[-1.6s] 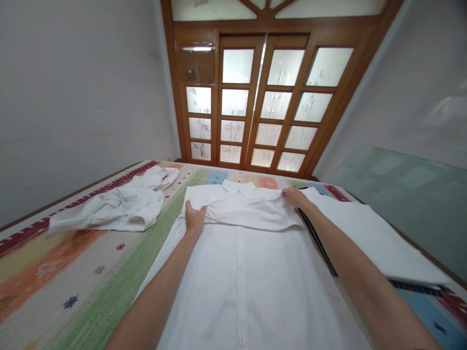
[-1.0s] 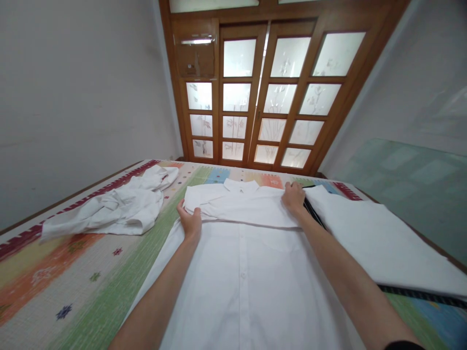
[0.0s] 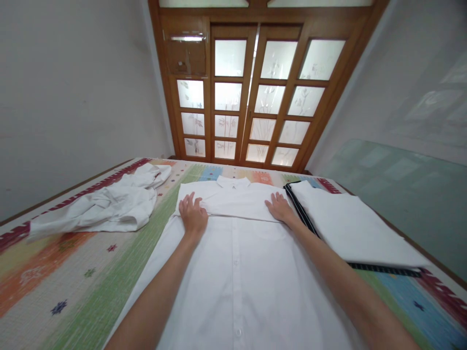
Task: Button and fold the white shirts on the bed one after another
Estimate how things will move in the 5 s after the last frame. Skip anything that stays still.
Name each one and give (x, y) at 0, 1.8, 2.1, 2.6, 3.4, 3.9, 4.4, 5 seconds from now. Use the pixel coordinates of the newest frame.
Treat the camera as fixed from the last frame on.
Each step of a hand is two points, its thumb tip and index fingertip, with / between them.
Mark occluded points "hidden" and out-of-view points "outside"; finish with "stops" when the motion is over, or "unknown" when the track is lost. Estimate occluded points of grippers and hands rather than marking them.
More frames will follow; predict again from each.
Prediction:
white button-up shirt: (236, 243) (235, 240) (235, 239) (235, 240) (235, 244) (234, 243) (235, 246) (234, 261)
left hand: (200, 209)/(202, 200) (185, 207)/(191, 205) (184, 204)/(189, 198) (184, 207)/(191, 206) (195, 209)/(194, 203) (195, 208)/(194, 202) (195, 208)/(192, 201) (173, 218)/(176, 208)
right hand: (268, 201)/(273, 195) (268, 192)/(265, 192) (271, 191)/(268, 191) (271, 194)/(270, 193) (272, 200)/(277, 194) (269, 195)/(282, 191) (270, 202)/(277, 196) (277, 229)/(281, 216)

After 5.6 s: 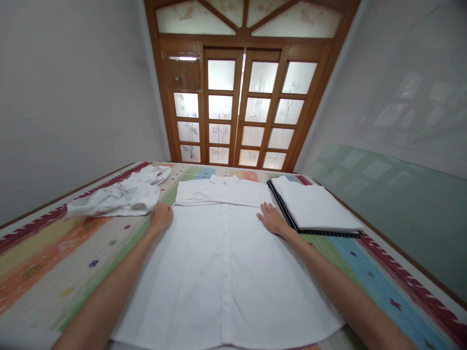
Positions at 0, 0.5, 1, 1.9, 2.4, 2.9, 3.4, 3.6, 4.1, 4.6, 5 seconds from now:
white button-up shirt: (226, 243) (226, 246) (226, 247) (225, 245) (226, 250) (224, 248) (224, 250) (224, 249) (224, 250) (224, 243) (222, 222)
left hand: (169, 208)/(169, 211) (172, 213)/(169, 218) (170, 236)/(168, 236) (163, 232)/(166, 225) (163, 237)/(160, 237) (162, 223)/(156, 230) (166, 224)/(160, 228) (167, 224)/(159, 229) (160, 230)/(149, 233) (155, 231)/(152, 222) (171, 210)/(165, 208)
right hand: (258, 215)/(261, 206) (272, 235)/(275, 223) (291, 244)/(290, 235) (288, 228)/(283, 221) (291, 239)/(291, 239) (290, 222)/(292, 229) (281, 226)/(281, 230) (281, 227)/(281, 230) (286, 233)/(290, 230) (296, 233)/(294, 228) (276, 210)/(278, 208)

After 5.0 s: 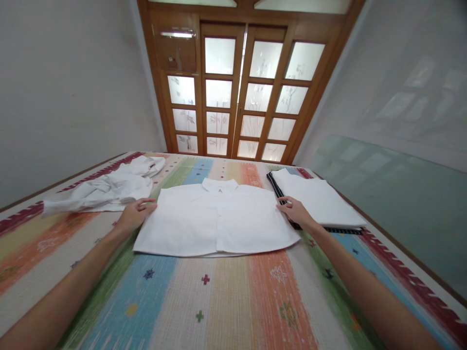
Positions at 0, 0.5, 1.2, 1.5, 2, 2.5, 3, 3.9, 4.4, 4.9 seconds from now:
left hand: (162, 207)/(156, 204) (163, 202)/(158, 193) (165, 184)/(164, 183) (157, 217)/(153, 215) (154, 225)/(145, 235) (150, 236)/(135, 247) (149, 237)/(135, 248) (144, 235)/(132, 243) (230, 248)/(233, 231) (233, 262)/(237, 235)
right hand: (276, 206)/(278, 203) (276, 204)/(277, 197) (271, 188)/(271, 187) (280, 219)/(280, 216) (284, 229)/(285, 223) (288, 233)/(288, 228) (293, 235)/(291, 231) (303, 235)/(297, 235) (223, 212)/(216, 207) (205, 198)/(208, 189)

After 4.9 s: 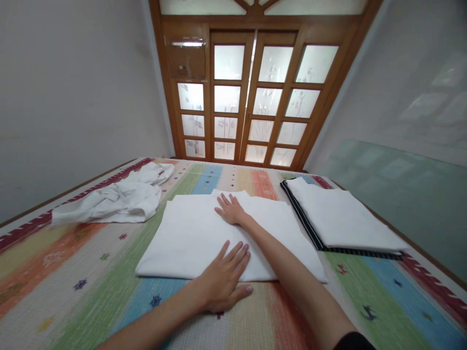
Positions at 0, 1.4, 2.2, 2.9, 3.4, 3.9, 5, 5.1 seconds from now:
white button-up shirt: (226, 236) (227, 252) (232, 258) (238, 262) (240, 258) (242, 260) stops
left hand: (251, 291)/(254, 256) (194, 219)/(188, 210) (195, 216)/(193, 208) (183, 217)/(179, 216) (196, 210)/(190, 208) (222, 290)/(233, 262) (237, 279)/(239, 247) (237, 279)/(239, 247)
right hand: (216, 208)/(218, 199) (267, 217)/(270, 205) (271, 214)/(271, 204) (312, 212)/(309, 214) (279, 204)/(274, 198) (248, 279)/(239, 245) (283, 240)/(284, 229) (285, 235)/(285, 224)

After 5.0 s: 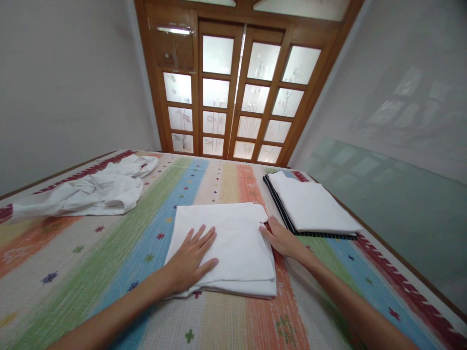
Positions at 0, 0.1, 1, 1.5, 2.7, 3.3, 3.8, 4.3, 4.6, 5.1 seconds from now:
white button-up shirt: (223, 245) (223, 246) (219, 247) (234, 261) (241, 275) (293, 223) (325, 203) (319, 202) (312, 201) (319, 204)
left hand: (215, 263)/(219, 235) (215, 263)/(219, 235) (208, 212)/(210, 207) (186, 280)/(166, 304) (215, 250)/(216, 246) (258, 208)/(246, 192) (295, 195)/(289, 194) (302, 211)/(291, 200) (290, 212)/(284, 201) (171, 187)/(165, 177)
right hand: (260, 227)/(262, 219) (263, 223)/(264, 214) (235, 302)/(219, 270) (276, 251)/(268, 237) (267, 256)/(262, 255) (311, 210)/(307, 200) unknown

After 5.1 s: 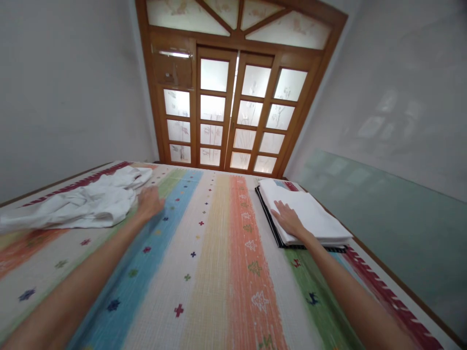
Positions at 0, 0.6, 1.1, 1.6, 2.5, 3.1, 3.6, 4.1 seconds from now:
white button-up shirt: (91, 201) (95, 204) (162, 216) (172, 221) (175, 229) (176, 256) (181, 258) (194, 254)
left hand: (161, 198)/(157, 189) (137, 215)/(135, 218) (203, 260)/(202, 253) (153, 228)/(151, 221) (175, 270)/(151, 266) (224, 251)/(225, 243) (185, 218)/(189, 211) (174, 215)/(173, 212)
right hand: (272, 211)/(274, 202) (272, 211)/(273, 203) (200, 226)/(199, 215) (213, 227)/(212, 225) (229, 243)/(235, 236) unknown

